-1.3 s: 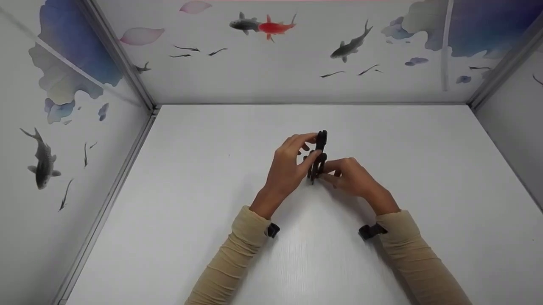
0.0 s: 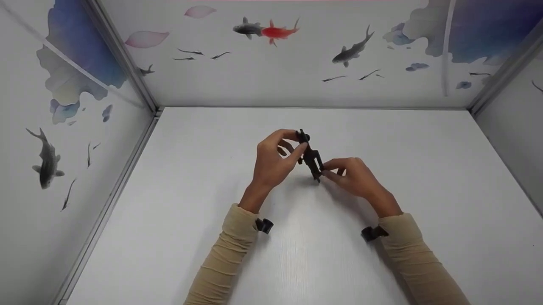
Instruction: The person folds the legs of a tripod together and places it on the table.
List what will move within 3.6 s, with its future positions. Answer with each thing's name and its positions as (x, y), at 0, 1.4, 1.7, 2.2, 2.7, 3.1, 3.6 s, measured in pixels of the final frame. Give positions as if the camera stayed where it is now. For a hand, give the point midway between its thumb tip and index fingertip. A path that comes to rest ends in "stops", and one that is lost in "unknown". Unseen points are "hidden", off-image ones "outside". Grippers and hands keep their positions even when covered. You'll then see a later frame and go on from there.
small black tripod: (310, 156) (310, 168) stops
left hand: (308, 143) (290, 166) (289, 169) stops
right hand: (325, 173) (340, 167) stops

